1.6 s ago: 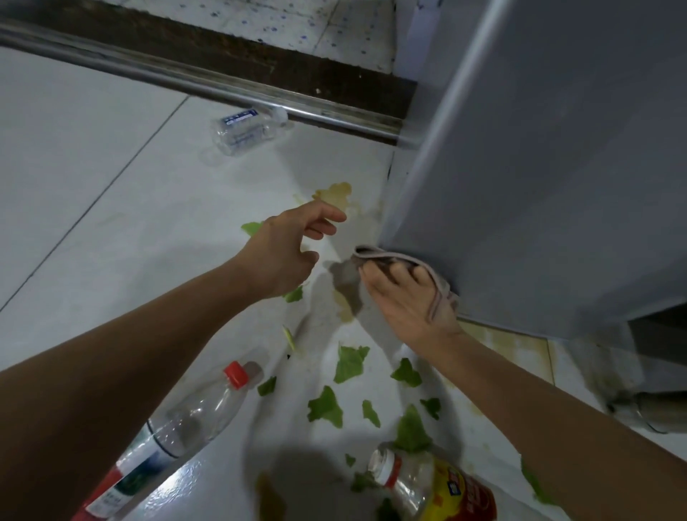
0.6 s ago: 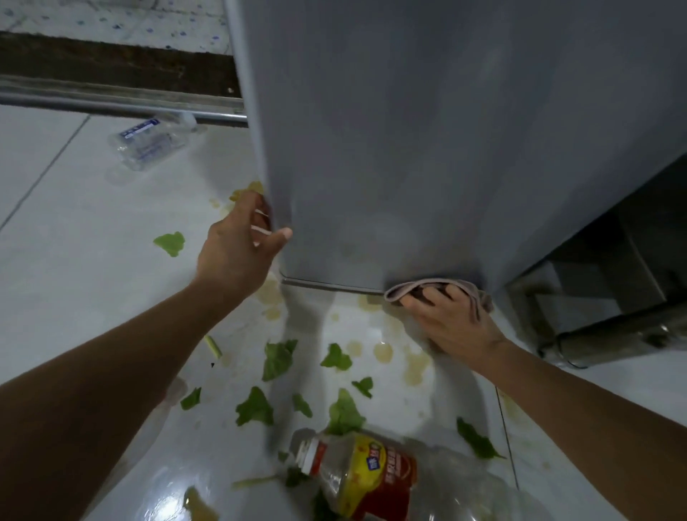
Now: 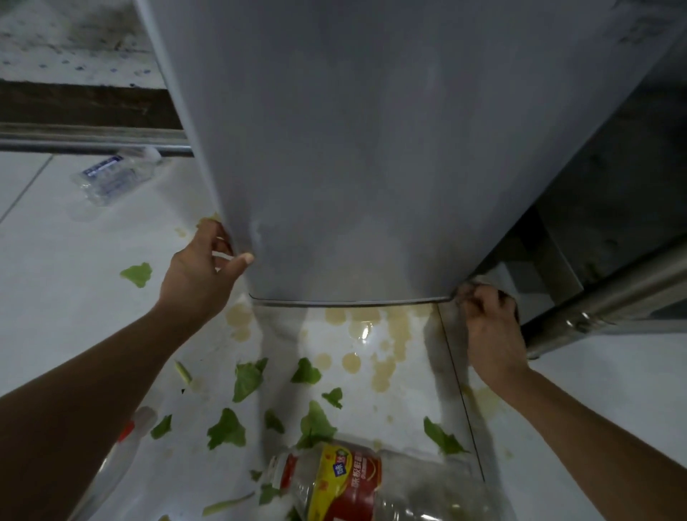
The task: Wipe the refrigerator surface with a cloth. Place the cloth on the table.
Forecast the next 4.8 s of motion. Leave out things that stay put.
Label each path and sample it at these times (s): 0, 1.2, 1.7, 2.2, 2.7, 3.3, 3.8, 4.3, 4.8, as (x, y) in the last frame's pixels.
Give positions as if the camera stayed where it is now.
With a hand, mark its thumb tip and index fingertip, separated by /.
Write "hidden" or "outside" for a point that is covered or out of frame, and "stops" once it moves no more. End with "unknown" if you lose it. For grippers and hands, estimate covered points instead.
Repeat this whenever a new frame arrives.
brown cloth: (478, 294) (441, 314) (430, 331) (383, 311) hidden hidden hidden hidden hidden
left hand: (252, 251)/(230, 245) (268, 245)/(230, 242) (271, 279)/(247, 251) (289, 249)/(287, 221) unknown
right hand: (469, 322)/(466, 289) (454, 297)/(467, 282) (441, 310)/(448, 287) (413, 309)/(405, 258) unknown

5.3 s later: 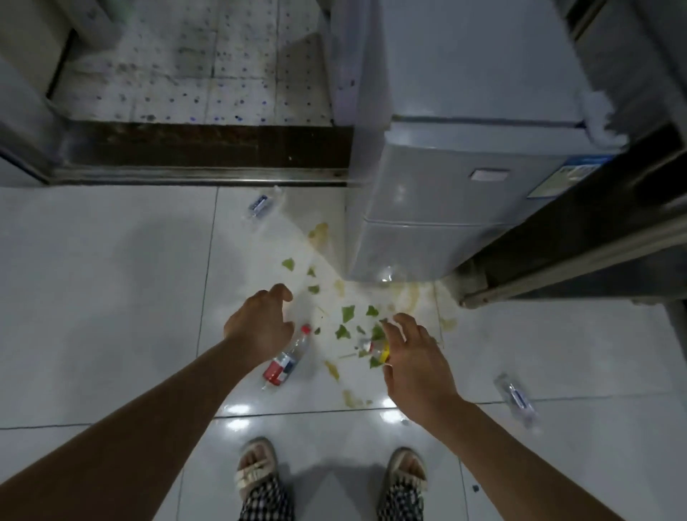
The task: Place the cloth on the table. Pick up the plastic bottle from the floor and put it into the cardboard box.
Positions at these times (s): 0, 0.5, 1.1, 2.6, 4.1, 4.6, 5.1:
small clear bottle with blue label: (262, 205) (262, 205) (262, 205) (269, 258) (442, 402) (496, 409) (487, 403)
red-capped bottle with red and white label: (286, 359) (286, 359) (286, 359) (282, 346) (472, 497) (530, 476) (503, 436)
left hand: (292, 321)/(289, 292) (237, 336)/(238, 313) (234, 257)/(227, 240) (262, 272)/(259, 256) (431, 424)/(432, 387) (496, 425)/(485, 399) (493, 417)/(480, 393)
right hand: (385, 361)/(379, 318) (313, 363)/(322, 331) (288, 279)/(298, 252) (275, 326)/(297, 316) (462, 491)/(502, 509) (527, 475)/(559, 484) (503, 445)/(522, 440)

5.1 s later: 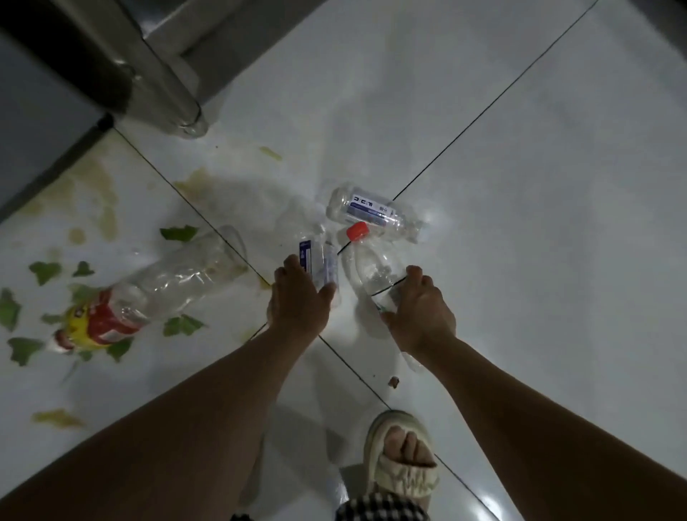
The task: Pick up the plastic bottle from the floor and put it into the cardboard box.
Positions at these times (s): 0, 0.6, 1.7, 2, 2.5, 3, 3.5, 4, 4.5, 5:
large clear bottle with yellow and red label: (152, 293) (152, 293) (153, 294) (199, 283) (270, 235) (268, 235) (270, 175) hidden hidden hidden
small clear bottle with blue label: (374, 213) (374, 213) (374, 213) (374, 213) (374, 213) (382, 200) (497, 154) hidden hidden hidden
left hand: (333, 280)/(296, 257) (319, 299)/(280, 265) (163, 325)/(125, 270) (217, 313)/(169, 280) (294, 245)/(240, 221) (292, 243)/(238, 218) (336, 166)/(206, 111) unknown
right hand: (378, 308)/(405, 272) (372, 307)/(403, 256) (242, 343)/(241, 287) (279, 333)/(285, 275) (385, 248)/(418, 205) (393, 227)/(414, 195) (512, 220)/(562, 148) unknown

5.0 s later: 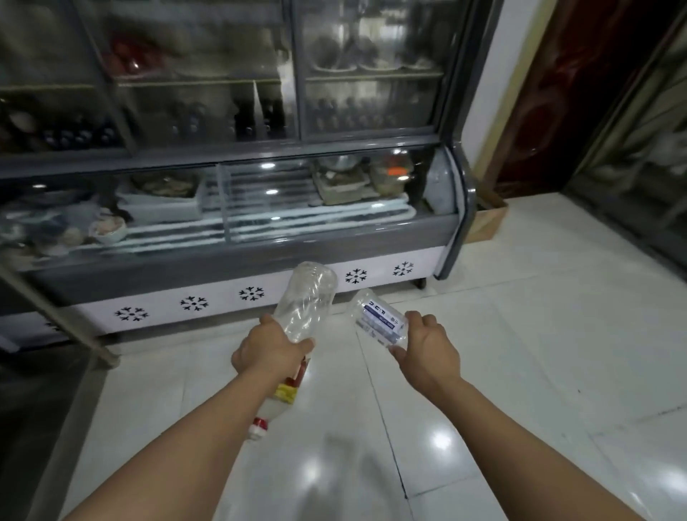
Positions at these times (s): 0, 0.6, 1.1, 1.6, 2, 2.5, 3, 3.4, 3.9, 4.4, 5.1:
large clear bottle with yellow and red label: (293, 335) (457, 291) (514, 233) (521, 192) (513, 180) (498, 173) (483, 180) (472, 207) (461, 232) (461, 238) (468, 238)
small clear bottle with blue label: (380, 319) (594, 277) (633, 205) (625, 156) (601, 139) (560, 131) (525, 138) (500, 170) (482, 198) (479, 209) (485, 200)
left hand: (312, 337)/(275, 327) (523, 283)/(487, 265) (568, 205)/(541, 196) (576, 161)/(551, 156) (564, 145)/(542, 143) (538, 136)/(518, 138) (515, 142)/(500, 146) (494, 171)/(482, 175) (478, 200)/(465, 203) (474, 212)/(462, 210) (486, 179)/(478, 180)
right hand: (392, 339)/(406, 318) (604, 298)/(619, 285) (641, 220)/(656, 211) (633, 166)/(641, 159) (608, 146)/(613, 139) (566, 136)/(570, 132) (529, 141)/(532, 140) (503, 171)/(506, 173) (485, 199)/(487, 200) (482, 211)/(480, 209) (494, 182)/(490, 180)

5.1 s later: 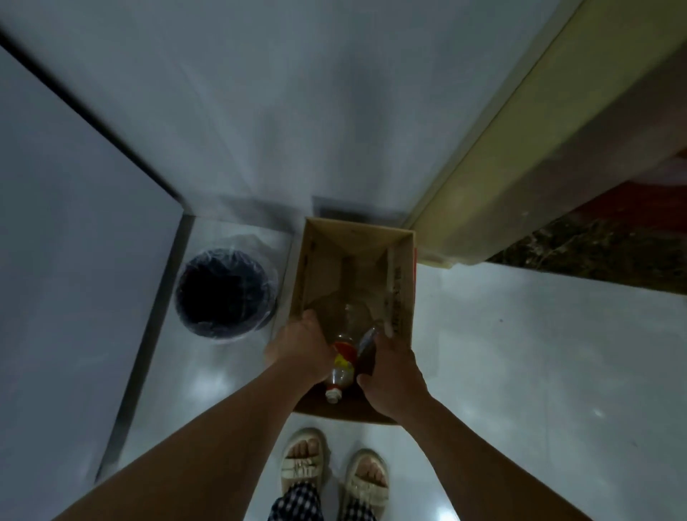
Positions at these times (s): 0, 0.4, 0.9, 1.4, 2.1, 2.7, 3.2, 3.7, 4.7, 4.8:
left hand: (331, 343)/(314, 319) (269, 332)/(260, 297) unknown
right hand: (354, 370)/(373, 327) (338, 411)/(349, 328) unknown

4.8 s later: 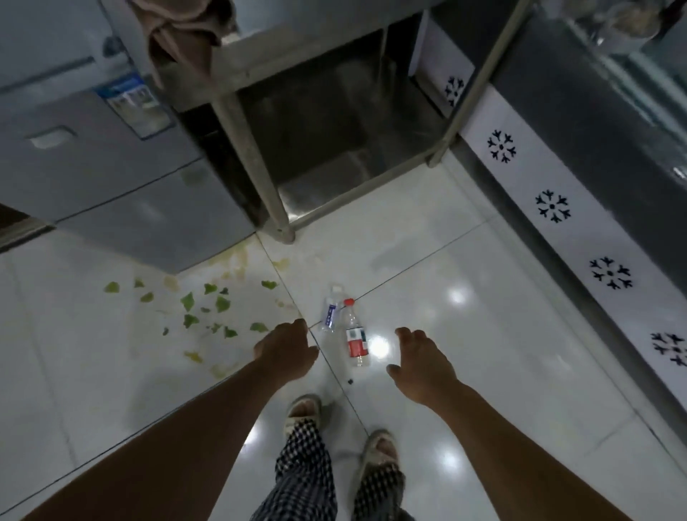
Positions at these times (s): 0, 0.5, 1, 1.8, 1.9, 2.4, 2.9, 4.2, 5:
small clear bottle with blue label: (332, 310) (332, 310) (333, 309) (359, 294) (371, 289) (465, 265) outside hidden hidden
red-capped bottle with red and white label: (355, 335) (355, 335) (354, 332) (394, 315) (409, 310) (534, 318) outside hidden hidden
left hand: (319, 342)/(305, 326) (328, 331)/(321, 319) (338, 324)/(324, 312) (363, 312)/(347, 292) (376, 309)/(359, 285) (463, 305)/(444, 258) outside unknown
right hand: (386, 362)/(397, 331) (362, 348)/(371, 329) (346, 342)/(365, 321) (390, 330)/(410, 312) (402, 327)/(425, 310) (524, 344)/(574, 327) outside unknown

